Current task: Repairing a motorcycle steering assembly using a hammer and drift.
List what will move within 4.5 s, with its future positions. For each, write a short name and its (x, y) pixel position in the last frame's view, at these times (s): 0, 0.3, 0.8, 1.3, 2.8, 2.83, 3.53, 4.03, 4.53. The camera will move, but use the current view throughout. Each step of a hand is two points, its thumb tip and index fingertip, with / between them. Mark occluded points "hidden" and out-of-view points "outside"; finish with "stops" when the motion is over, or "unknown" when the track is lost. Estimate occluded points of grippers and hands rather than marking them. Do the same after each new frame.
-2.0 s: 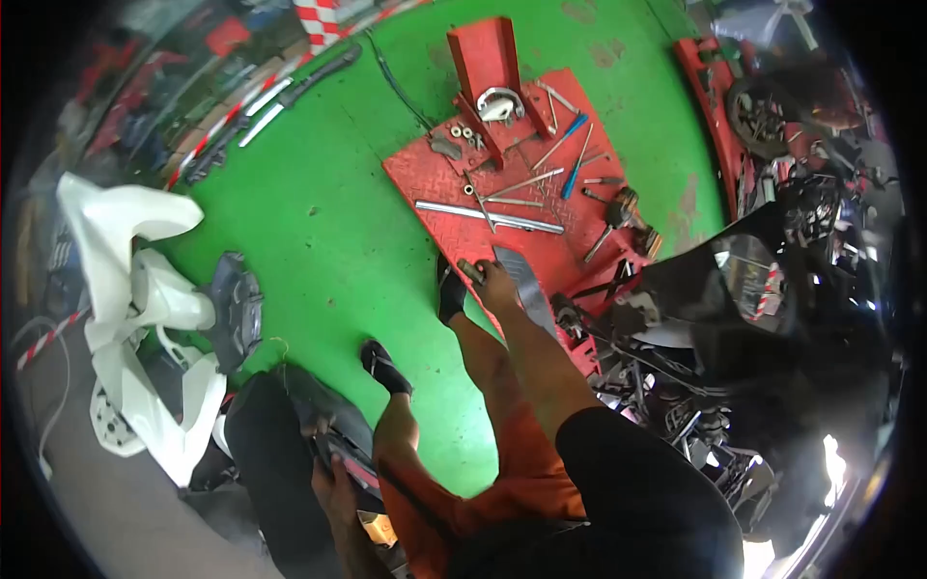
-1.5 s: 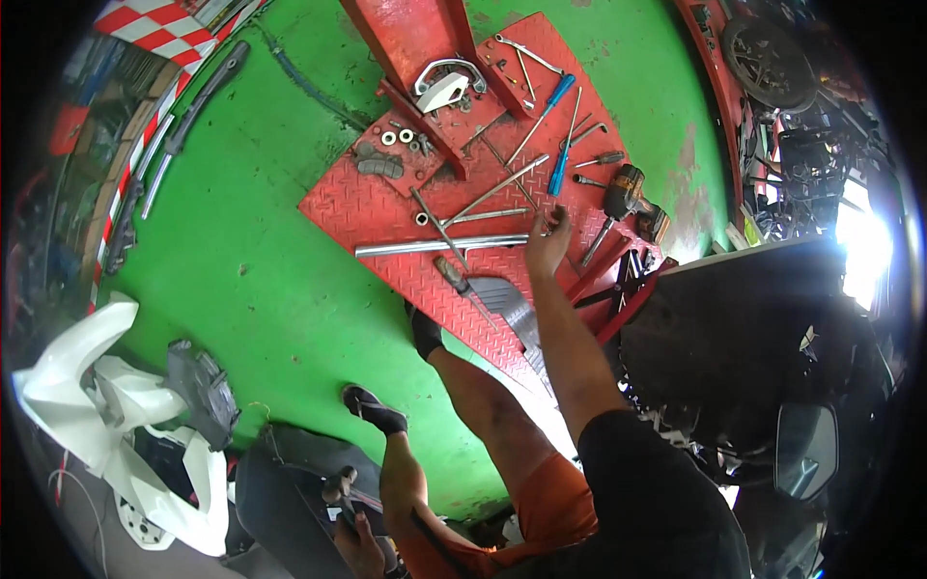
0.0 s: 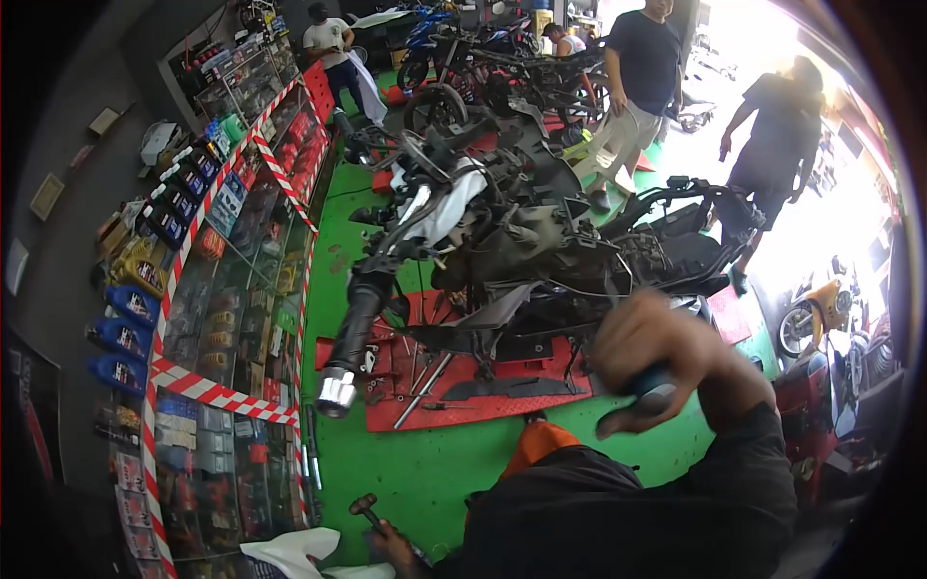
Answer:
ball-peen hammer: (371, 517) (378, 519) (472, 477) (461, 395) (490, 298) (486, 288) (465, 180) (459, 188) (441, 175)
blue-handled screwdriver (drift): (652, 388) (547, 133) (452, 250) (452, 244) (447, 197) (446, 195) (462, 185) (455, 182) (445, 184)
left hand: (379, 520)/(384, 524) (395, 518)/(386, 510) (498, 461)/(468, 462) (490, 385)/(455, 385) (532, 295)/(472, 300) (525, 286)/(468, 291) (492, 197)/(447, 194) (484, 211)/(450, 205) (460, 197)/(424, 202)
right hand: (609, 428)/(631, 397) (530, 145)/(526, 146) (480, 245)/(464, 226) (482, 223)/(453, 209) (488, 192)/(475, 201) (483, 191)/(471, 199) (478, 189)/(463, 193) (470, 191)/(457, 194) (459, 189)/(454, 192)

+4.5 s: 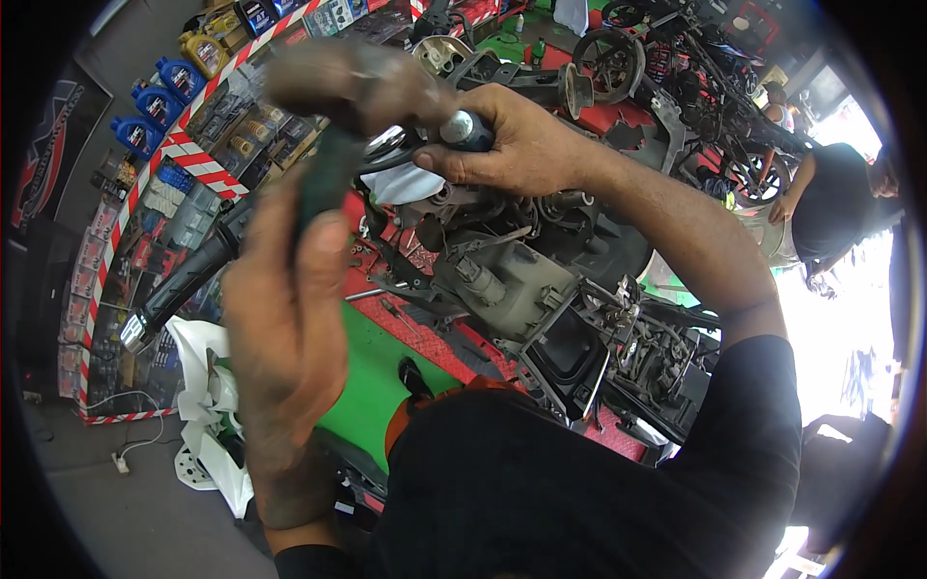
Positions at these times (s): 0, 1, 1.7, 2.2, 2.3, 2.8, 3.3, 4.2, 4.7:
ball-peen hammer: (335, 152) (145, 204) (330, 89) (249, 53) (139, 157) (280, 63) (384, 93) (242, 332) (243, 352)
blue-handled screwdriver (drift): (472, 136) (483, 124) (487, 112) (486, 111) (484, 111) (488, 108) (490, 109) (516, 329) (524, 332)
left hand: (299, 222)/(292, 182) (213, 171)/(268, 146) (267, 125)/(303, 119) (247, 102)/(285, 123) (182, 98)/(251, 91) (294, 96)/(323, 124) (351, 130)/(357, 147) (256, 378)/(268, 334) (263, 389)/(270, 355)
right hand: (418, 169)/(433, 162) (429, 156)/(446, 153) (434, 144)/(460, 143) (436, 144)/(455, 139) (435, 143)/(459, 140) (436, 142)/(456, 136) (436, 139)/(453, 134) (491, 375)/(483, 340) (509, 385)/(497, 349)

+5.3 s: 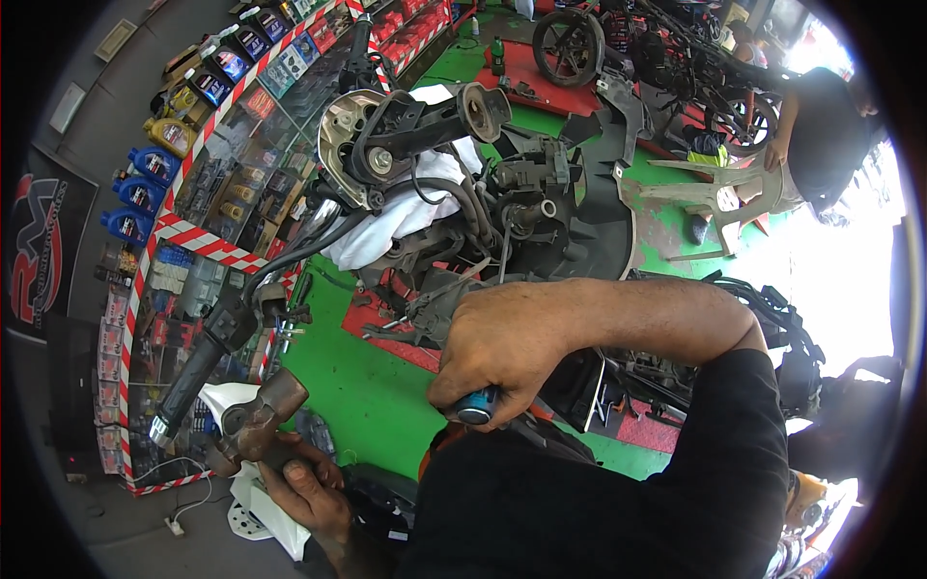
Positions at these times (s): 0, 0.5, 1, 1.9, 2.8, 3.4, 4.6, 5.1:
ball-peen hammer: (261, 434) (450, 491) (431, 499) (396, 488) (376, 499) (365, 499) (354, 488) (349, 474)
blue-handled screwdriver (drift): (481, 376) (477, 369) (486, 353) (468, 365) (439, 357) (444, 355) (444, 363) (439, 355)
left hand: (282, 465)/(287, 434) (439, 495)/(410, 470) (430, 483)/(407, 474) (416, 468)/(380, 456) (399, 499)/(362, 476) (374, 506)/(355, 479) (376, 474)/(355, 441) (359, 464)/(360, 451)
right hand: (482, 426)/(467, 394) (467, 407)/(463, 383) (477, 393)/(465, 371) (449, 407)/(450, 377) (423, 392)/(419, 368) (430, 392)/(426, 368) (436, 392)/(430, 368) (424, 389)/(418, 363)

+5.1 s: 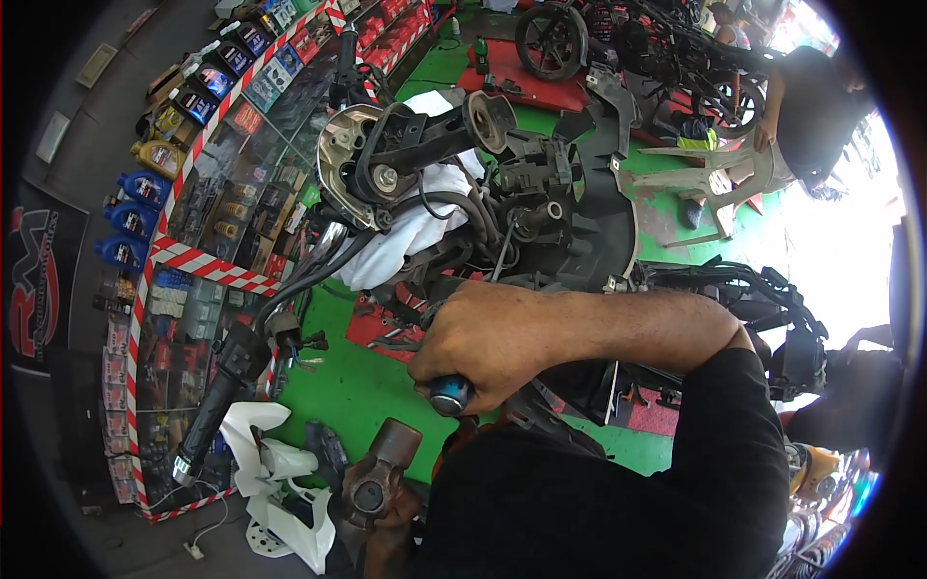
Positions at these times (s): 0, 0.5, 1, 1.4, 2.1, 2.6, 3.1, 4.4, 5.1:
ball-peen hammer: (374, 489) (387, 472) (364, 503) (379, 476) (352, 469) (377, 465) (378, 441) (349, 468) (313, 514)
blue-handled screwdriver (drift): (459, 366) (436, 358) (436, 360) (438, 364) (430, 354) (432, 352) (445, 325) (422, 347) (428, 346)
left hand: (384, 479)/(383, 465) (390, 467)/(398, 457) (344, 520)/(361, 486) (396, 471)/(394, 457) (379, 470)/(370, 449) (385, 469)/(382, 457) (388, 461)/(382, 443) (356, 489)/(346, 457) (359, 491)/(345, 468)
right hand: (448, 402)/(439, 376) (429, 384)/(416, 367) (431, 384)/(419, 362) (437, 392)/(422, 370) (416, 378)/(410, 360) (418, 384)/(411, 360) (427, 361)/(420, 336) (409, 373)/(404, 355) (414, 372)/(410, 353)

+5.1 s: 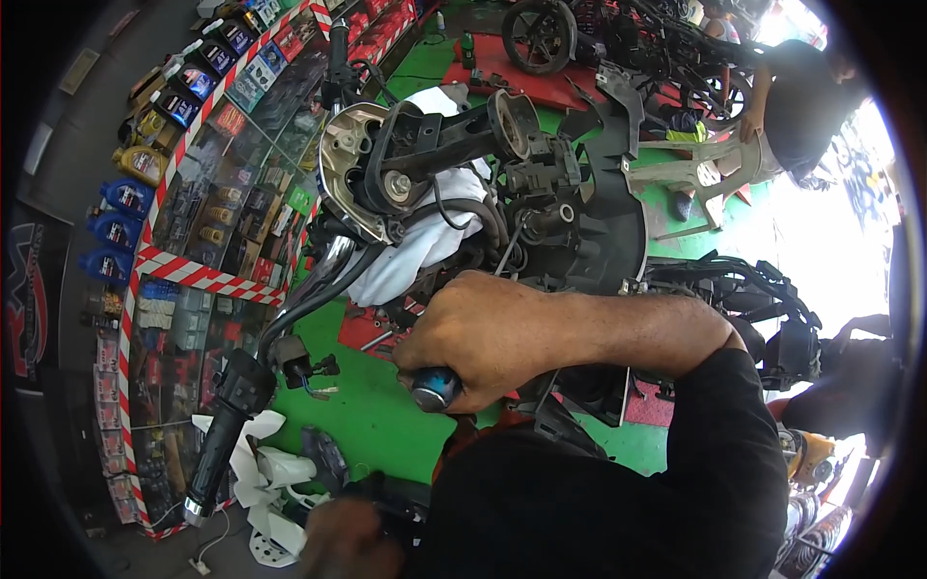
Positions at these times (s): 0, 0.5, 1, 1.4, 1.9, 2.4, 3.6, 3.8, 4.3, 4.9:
ball-peen hammer: (336, 543) (374, 468) (327, 517) (446, 543) (388, 478) (410, 493) (434, 510) (436, 509) (427, 504) (423, 516)
blue-handled screwdriver (drift): (448, 362) (445, 357) (450, 356) (632, 572) (429, 452) (420, 475) (444, 492) (444, 490) (438, 488) (436, 494)
steering stem lock nut: (536, 223) (536, 223) (536, 223) (536, 223) (536, 223) (535, 199) (534, 223) (546, 215) (538, 217) (537, 218)
left hand: (382, 515)/(364, 491) (382, 485)/(371, 468) (366, 510)/(357, 480) (478, 502)/(432, 487) (404, 489)/(395, 472) (418, 498)/(415, 497) (445, 509)/(445, 516) (443, 506)/(444, 512) (437, 503)/(437, 507) (433, 506)/(436, 514)

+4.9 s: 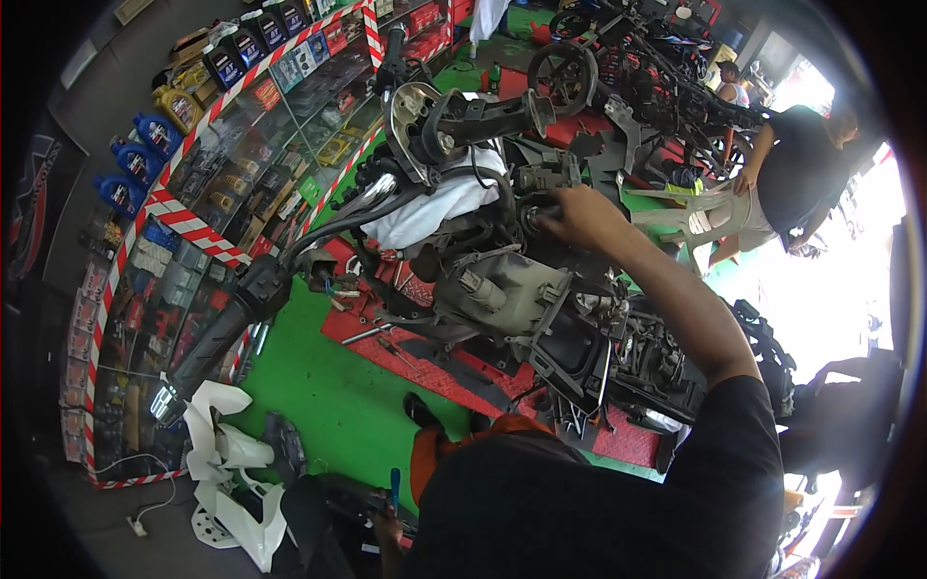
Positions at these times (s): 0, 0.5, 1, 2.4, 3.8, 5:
ball-peen hammer: (380, 512) (383, 504) (384, 503) (403, 504) (396, 499) (392, 499)
steering stem lock nut: (539, 220) (533, 219) (542, 211) (558, 209) (556, 205) (562, 212)
left hand: (391, 504)/(393, 513) (393, 501)/(391, 507) (395, 502)/(393, 510) (410, 506)/(409, 514) (406, 501)/(405, 509) (400, 501)/(399, 507)
right hand: (550, 225)/(551, 205) (550, 232)/(548, 207) (547, 224)/(556, 217) (567, 216)/(559, 203) (547, 219)/(561, 212) (559, 215)/(569, 208)

